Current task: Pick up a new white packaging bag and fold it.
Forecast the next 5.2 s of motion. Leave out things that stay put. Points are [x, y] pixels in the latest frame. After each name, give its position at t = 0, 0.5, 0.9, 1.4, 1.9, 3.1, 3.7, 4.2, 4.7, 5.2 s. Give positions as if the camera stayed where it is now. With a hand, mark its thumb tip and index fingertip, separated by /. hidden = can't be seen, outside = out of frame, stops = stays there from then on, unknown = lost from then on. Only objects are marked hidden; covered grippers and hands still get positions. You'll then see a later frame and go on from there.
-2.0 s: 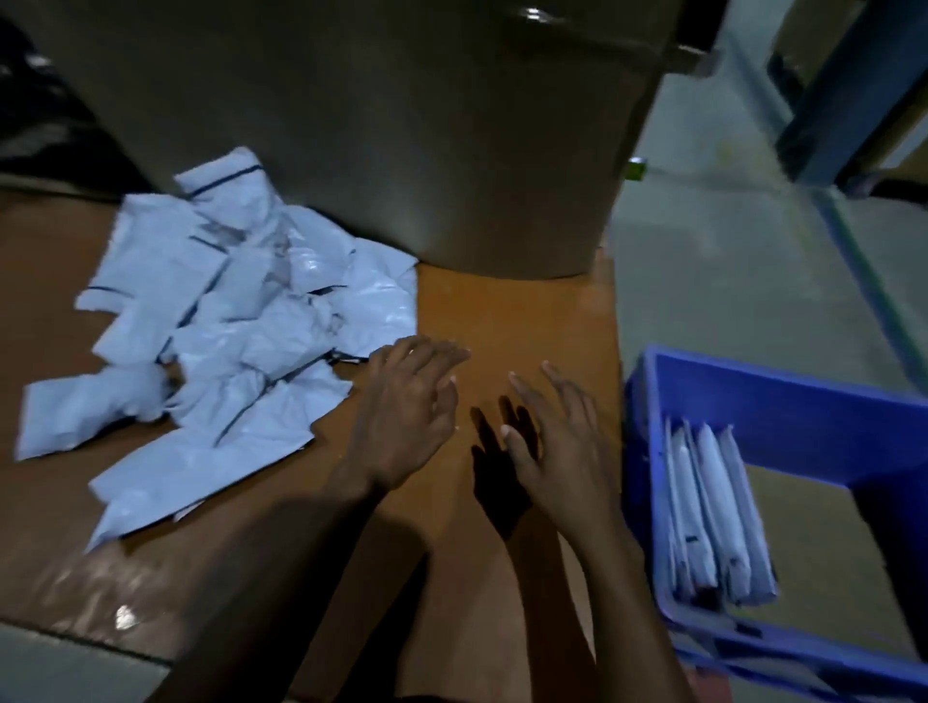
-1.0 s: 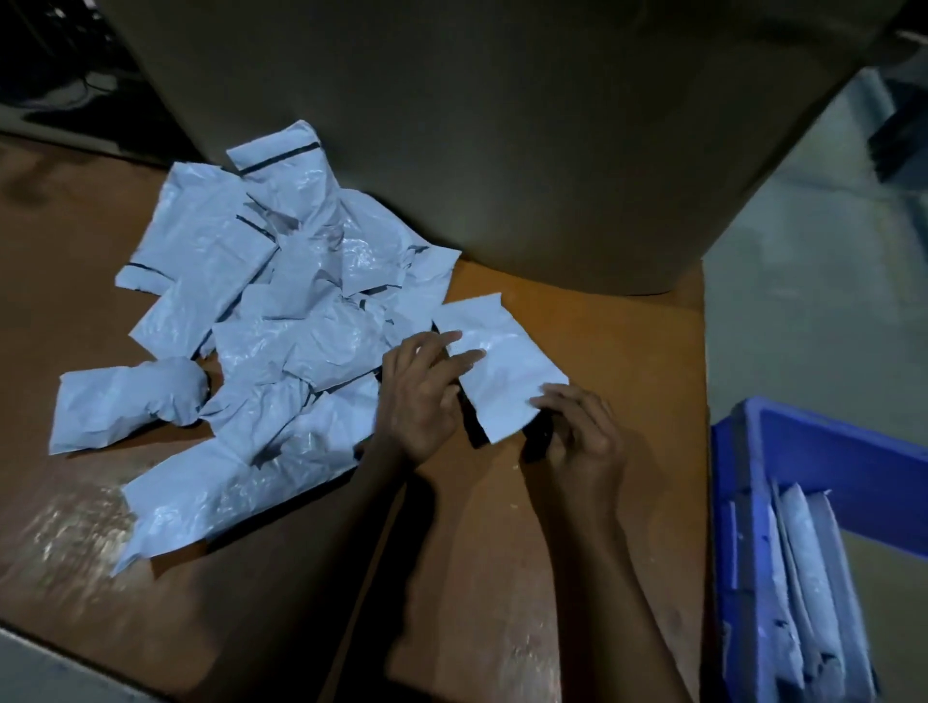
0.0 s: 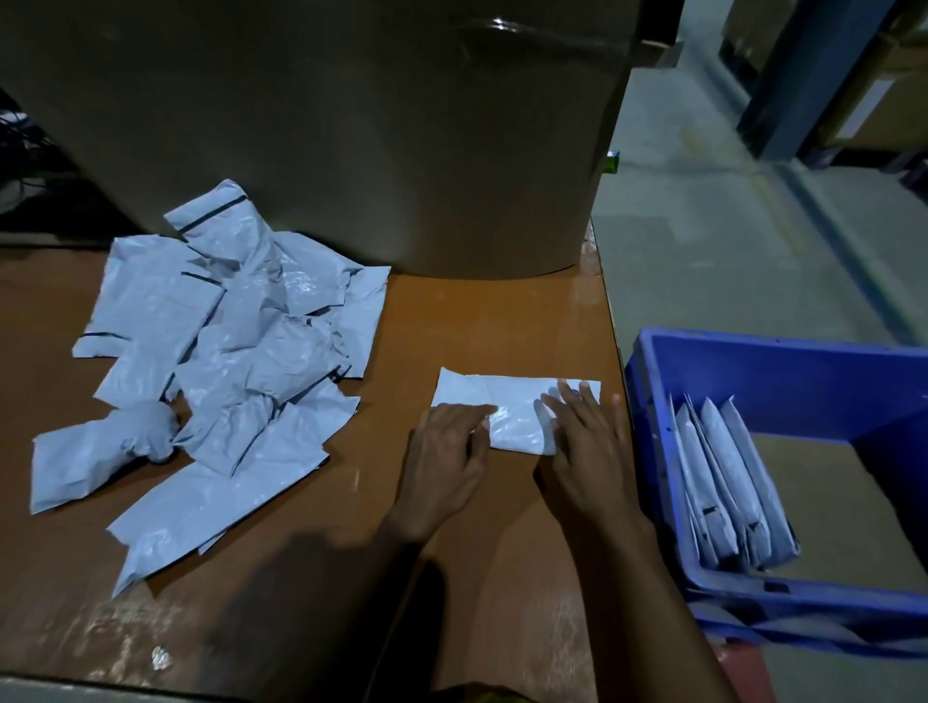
left hand: [480, 419]/[490, 405] [501, 421]/[496, 378] [505, 403]/[499, 362] [503, 412]/[495, 374] [503, 422]/[495, 384] [462, 407]/[459, 374] [466, 405]/[463, 373] [524, 446]/[531, 428] [530, 410]/[538, 396] [511, 422]/[529, 405]
right hand: [559, 435]/[548, 396] [525, 420]/[541, 378] [526, 400]/[544, 367] [523, 411]/[543, 375] [523, 415]/[542, 377] [523, 407]/[550, 373] [529, 415]/[560, 379] [577, 452]/[575, 436] [564, 430]/[564, 417] [569, 410]/[567, 395]

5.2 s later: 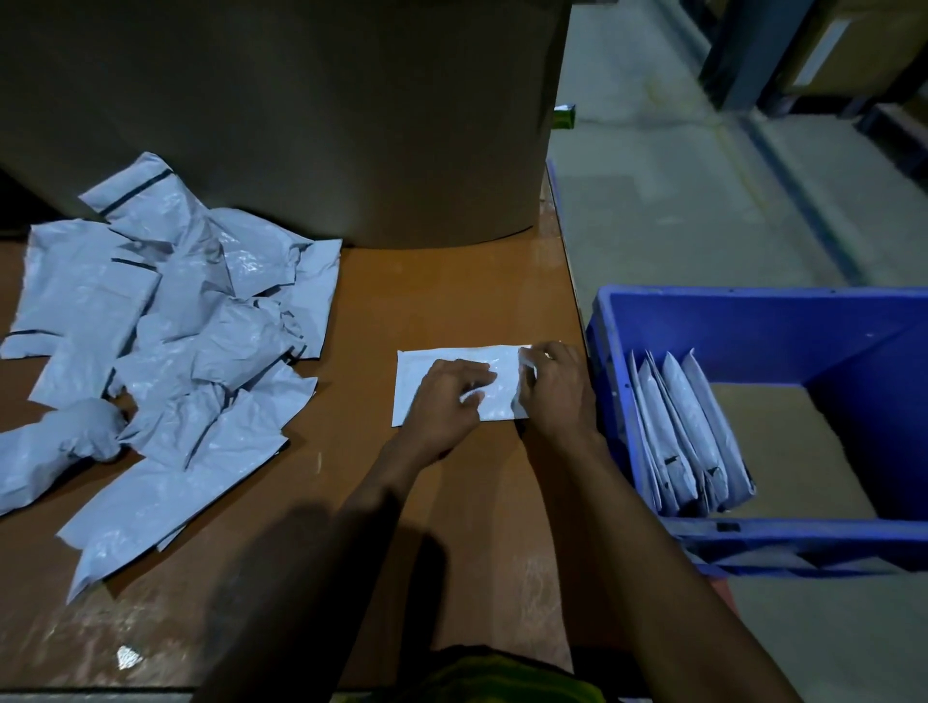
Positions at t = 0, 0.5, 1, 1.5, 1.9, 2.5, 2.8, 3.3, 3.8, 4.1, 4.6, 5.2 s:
left hand: [474, 391]/[491, 373] [433, 389]/[443, 374] [422, 423]/[433, 407] [395, 389]/[418, 377] [403, 393]/[422, 387] [422, 394]/[418, 359] [419, 392]/[413, 357] [424, 392]/[417, 358] [478, 373]/[466, 336] [480, 374]/[469, 337] [471, 369]/[455, 334] [440, 351]/[428, 349]
right hand: [532, 374]/[529, 359] [477, 379]/[479, 364] [486, 411]/[483, 396] [462, 412]/[458, 413] [450, 406]/[448, 382] [443, 390]/[441, 357] [496, 370]/[513, 337] [493, 367]/[508, 331] [503, 362]/[511, 328] [502, 360]/[512, 325] [497, 360]/[506, 330] [492, 345]/[503, 335]

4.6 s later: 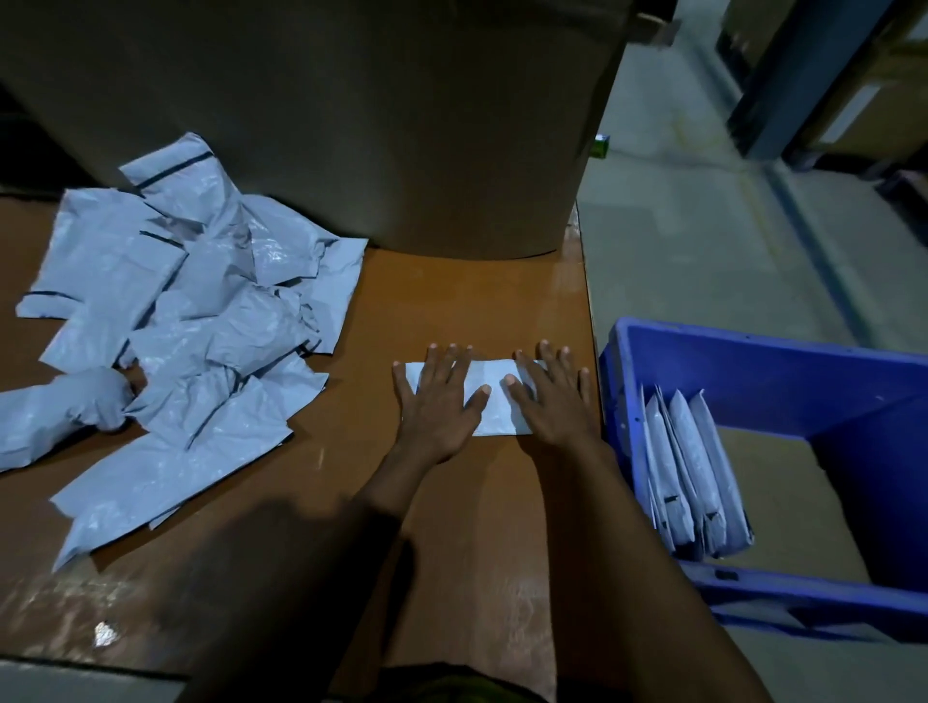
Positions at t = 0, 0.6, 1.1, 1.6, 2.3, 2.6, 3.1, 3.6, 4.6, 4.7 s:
left hand: [482, 383]/[470, 347] [454, 362]/[443, 359] [444, 434]/[443, 435] [456, 404]/[445, 361] [461, 406]/[453, 366] [472, 407]/[467, 381] [498, 421]/[502, 414] [456, 405]/[455, 391] [420, 430]/[439, 416] [435, 419]/[446, 404]
right hand: [509, 378]/[520, 350] [506, 363]/[518, 354] [514, 427]/[517, 420] [487, 396]/[496, 361] [485, 399]/[500, 358] [531, 426]/[535, 408] [524, 399]/[524, 387] [496, 389]/[505, 381] [470, 439]/[468, 423] [478, 430]/[470, 416]

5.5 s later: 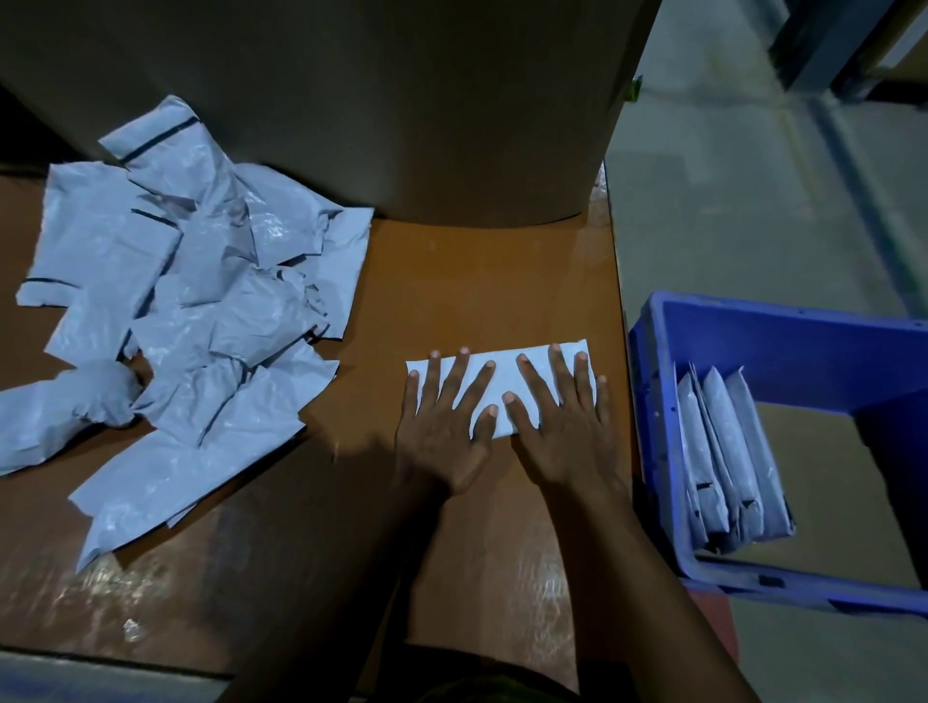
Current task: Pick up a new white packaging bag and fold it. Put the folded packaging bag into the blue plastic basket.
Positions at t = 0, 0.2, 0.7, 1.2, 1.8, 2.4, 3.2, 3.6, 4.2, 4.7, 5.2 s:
white packaging bag: [500, 391] [501, 397] [501, 402] [524, 389] [563, 380] [824, 387] [799, 480] [800, 482] [792, 492] [782, 472] [782, 472]
left hand: [488, 407]/[482, 364] [493, 410]/[486, 367] [500, 397]/[459, 373] [525, 370]/[501, 372] [513, 330]/[534, 324] [702, 342]/[735, 323] [741, 406]/[761, 410] [772, 422]/[766, 424] [780, 423]/[749, 423] [763, 392]/[761, 370] [465, 356]/[472, 326]
right hand: [518, 398]/[533, 353] [517, 400]/[531, 354] [543, 388]/[543, 369] [495, 481]/[538, 401] [616, 429]/[609, 404] [892, 484]/[898, 467] [816, 487]/[837, 478] [782, 485]/[782, 487] [765, 471]/[773, 468] [845, 445]/[850, 428] [568, 366]/[561, 343]

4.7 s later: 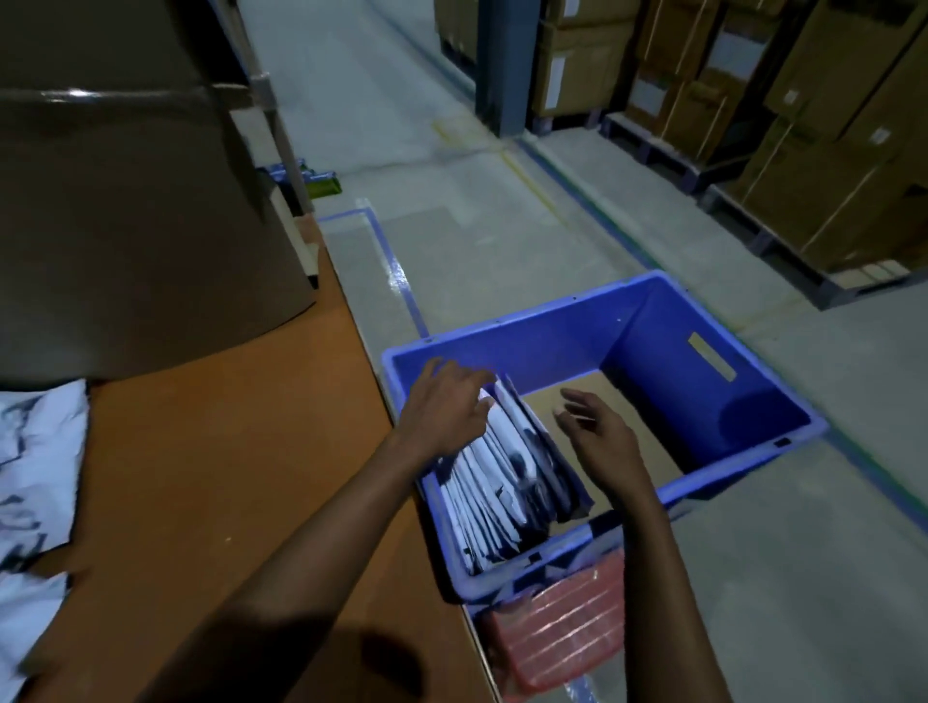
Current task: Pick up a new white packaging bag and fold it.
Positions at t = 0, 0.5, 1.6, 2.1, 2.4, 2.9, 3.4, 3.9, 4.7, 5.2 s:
white packaging bag: outside outside outside [211, 568] [231, 556] [244, 537] [243, 544] [232, 559] [218, 560] [210, 567]
left hand: [489, 396]/[488, 378] [169, 508]/[173, 472] outside [217, 597]/[234, 560] [261, 538]/[250, 491] [266, 531]/[243, 479] [274, 539]/[251, 491] [276, 563]/[250, 508] [191, 572]/[150, 536] [185, 570]/[183, 536]
right hand: [556, 411]/[558, 395] [276, 469]/[267, 448] [147, 552]/[108, 557] [367, 549]/[341, 519] [284, 518]/[285, 485] [278, 508]/[304, 452] [280, 517]/[304, 459] [280, 537]/[302, 473] [259, 532]/[284, 469] [309, 495]/[314, 464]

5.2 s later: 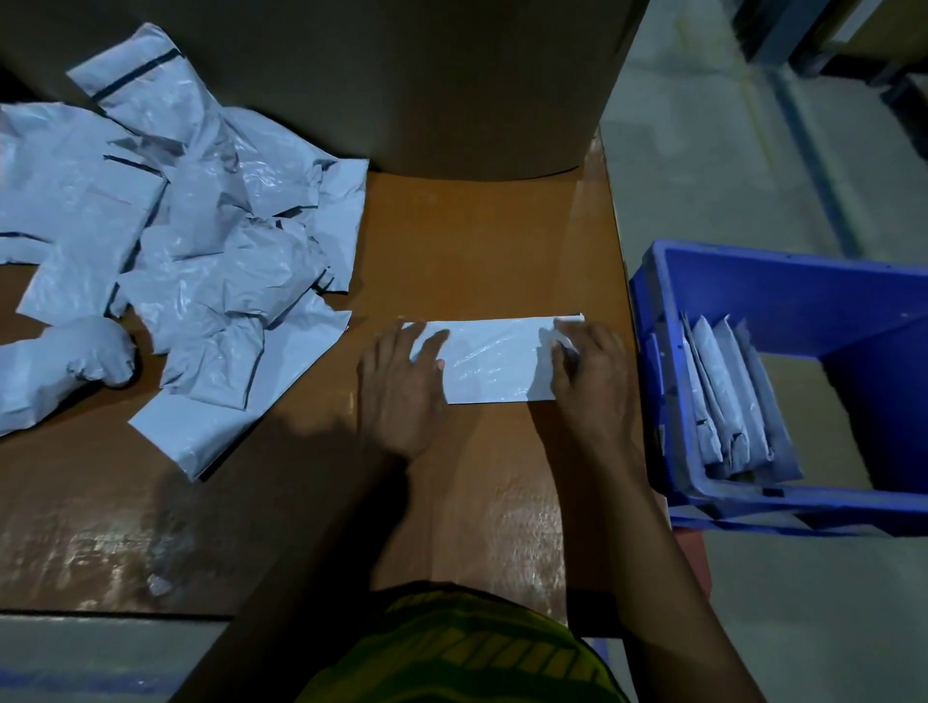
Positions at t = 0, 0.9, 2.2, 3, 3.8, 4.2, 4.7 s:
left hand: [439, 356]/[437, 328] [501, 351]/[506, 324] [433, 388]/[438, 379] [459, 358]/[454, 312] [476, 376]/[467, 327] [480, 372]/[468, 324] [434, 426]/[469, 366]
right hand: [558, 342]/[566, 318] [534, 354]/[539, 344] [512, 392]/[512, 378] [505, 347]/[496, 326] [507, 363]/[515, 320] [504, 358]/[516, 315] [555, 399]/[559, 377]

